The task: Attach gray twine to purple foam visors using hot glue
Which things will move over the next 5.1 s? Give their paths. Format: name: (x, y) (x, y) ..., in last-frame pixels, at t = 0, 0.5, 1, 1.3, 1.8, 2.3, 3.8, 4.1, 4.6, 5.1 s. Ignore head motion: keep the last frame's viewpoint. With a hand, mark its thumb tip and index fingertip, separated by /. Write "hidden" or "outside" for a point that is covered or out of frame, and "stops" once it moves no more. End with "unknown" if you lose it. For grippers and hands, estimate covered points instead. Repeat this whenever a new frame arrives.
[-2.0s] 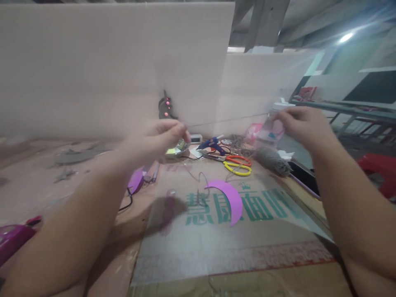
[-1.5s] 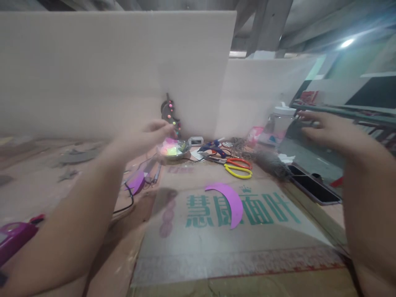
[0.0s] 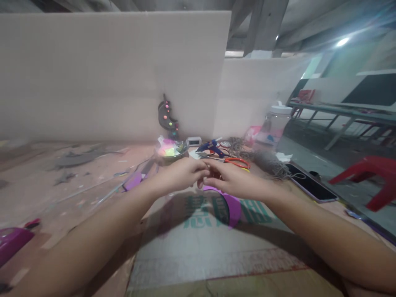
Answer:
purple foam crescent: (233, 203) (232, 202) (197, 188) (196, 189) (197, 189) (197, 189) (210, 201) (204, 178) (199, 198) (201, 205)
gray twine strand: (212, 176) (269, 187) (270, 185) (270, 185) (270, 185) (270, 184) (252, 182) stops
left hand: (208, 171)/(204, 183) (216, 201)/(221, 189) (192, 187)/(188, 181) (192, 185)/(191, 175) (192, 184)/(192, 176) (194, 188)/(193, 177) (204, 193)/(206, 173) (195, 170)/(196, 170) (202, 184)/(196, 193) (199, 181)/(197, 188)
right hand: (205, 179)/(196, 169) (228, 170)/(228, 178) (235, 168)/(231, 163) (228, 178)/(220, 169) (231, 201)/(246, 219) (219, 188)/(224, 199) (201, 188)/(205, 193) (205, 180)/(210, 184) (203, 181)/(209, 188) (203, 181)/(207, 189)

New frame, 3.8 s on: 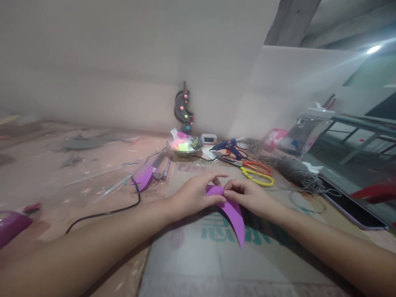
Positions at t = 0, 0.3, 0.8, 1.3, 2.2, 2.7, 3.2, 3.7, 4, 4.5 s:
purple foam crescent: (233, 210) (227, 182) (221, 205) (223, 214) (225, 216) (226, 214) (226, 216) (230, 211) (224, 183) (228, 188)
left hand: (225, 199)/(228, 176) (216, 171)/(215, 170) (223, 188)/(215, 197) (220, 185)/(216, 191) (221, 183)/(217, 197) (221, 187)/(218, 195) (222, 188)/(219, 195) (223, 196)/(233, 186) (224, 191)/(225, 196) (222, 180)/(215, 196)
right hand: (222, 193)/(225, 198) (229, 184)/(231, 189) (226, 186)/(231, 193) (226, 186)/(227, 195) (227, 186)/(232, 197) (232, 179)/(230, 191) (227, 188)/(220, 184) (229, 182)/(228, 184) (228, 180)/(223, 185) (229, 181)/(235, 191)

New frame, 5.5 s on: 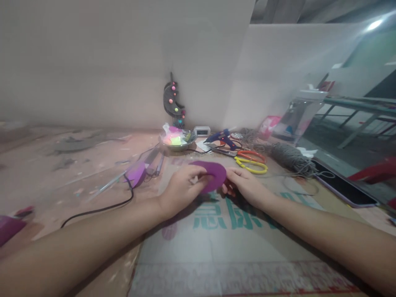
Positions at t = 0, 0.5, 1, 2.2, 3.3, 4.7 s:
purple foam crescent: (216, 172) (215, 180) (216, 187) (217, 196) (213, 187) (214, 192)
left hand: (210, 176)/(212, 181) (213, 172)/(207, 184) (205, 166)/(204, 157) (212, 172)/(213, 177) (210, 171)/(204, 176) (212, 174)/(207, 181)
right hand: (220, 168)/(224, 186) (219, 171)/(224, 179) (218, 172)/(224, 180) (219, 174)/(215, 170) (235, 157)/(233, 156) (243, 156)/(240, 153)

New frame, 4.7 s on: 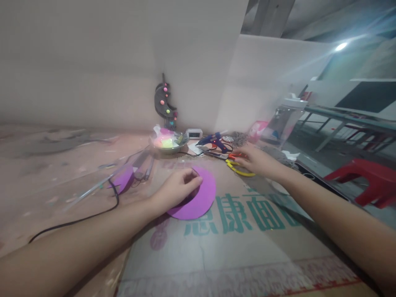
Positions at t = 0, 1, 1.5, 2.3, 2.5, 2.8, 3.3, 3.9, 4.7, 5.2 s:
purple foam crescent: (206, 196) (214, 202) (214, 201) (217, 202) (217, 201) (217, 202) (206, 190) (209, 194) (208, 201) (208, 205)
blue hot glue gun: (212, 140) (212, 140) (240, 129) (243, 150) (264, 117) (302, 52) (239, 135) (230, 164) (224, 170) (220, 172)
left hand: (204, 178)/(199, 184) (216, 219)/(217, 199) (215, 217)/(212, 187) (215, 219)/(218, 184) (215, 219)/(223, 192) (217, 220)/(224, 194) (205, 185)/(209, 180) (202, 169)/(199, 166) (195, 163)/(198, 168) (197, 167)/(198, 171)
right hand: (234, 159)/(231, 156) (214, 147)/(215, 142) (234, 138)/(232, 145) (234, 153)/(232, 159) (250, 126)/(246, 135) (277, 64)/(272, 86) (226, 146)/(227, 149) (218, 175)/(220, 174) (214, 178)/(216, 180) (213, 180)/(216, 182)

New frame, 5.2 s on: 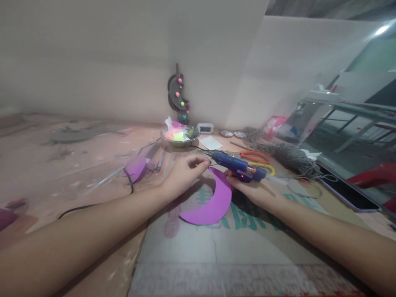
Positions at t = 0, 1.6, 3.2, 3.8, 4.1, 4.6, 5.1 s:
purple foam crescent: (220, 200) (223, 206) (227, 181) (225, 200) stops
blue hot glue gun: (239, 167) hidden (247, 154) (241, 164) (236, 166) (235, 167) (238, 165)

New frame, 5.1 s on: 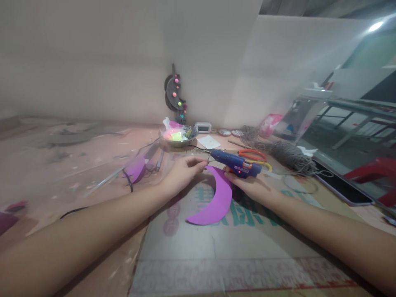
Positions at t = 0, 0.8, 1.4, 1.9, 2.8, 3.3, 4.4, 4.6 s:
purple foam crescent: (222, 199) (221, 202) (221, 200) (221, 201) (221, 198) (222, 187) (223, 177) (226, 171)
blue hot glue gun: (236, 163) (233, 165) (236, 164) (234, 164) (235, 163) (238, 158) (243, 153) (242, 154)
left hand: (209, 163)/(208, 166) (208, 161)/(206, 167) (210, 161)/(209, 167) (211, 165)/(209, 166) (205, 158)/(201, 163) (207, 159)/(203, 164) unknown
right hand: (225, 172)/(226, 176) (224, 172)/(224, 174) (225, 172)/(224, 175) (224, 172)/(224, 175) (224, 172)/(227, 176) (227, 165)/(229, 171) (231, 161)/(233, 162) (229, 164)/(231, 165)

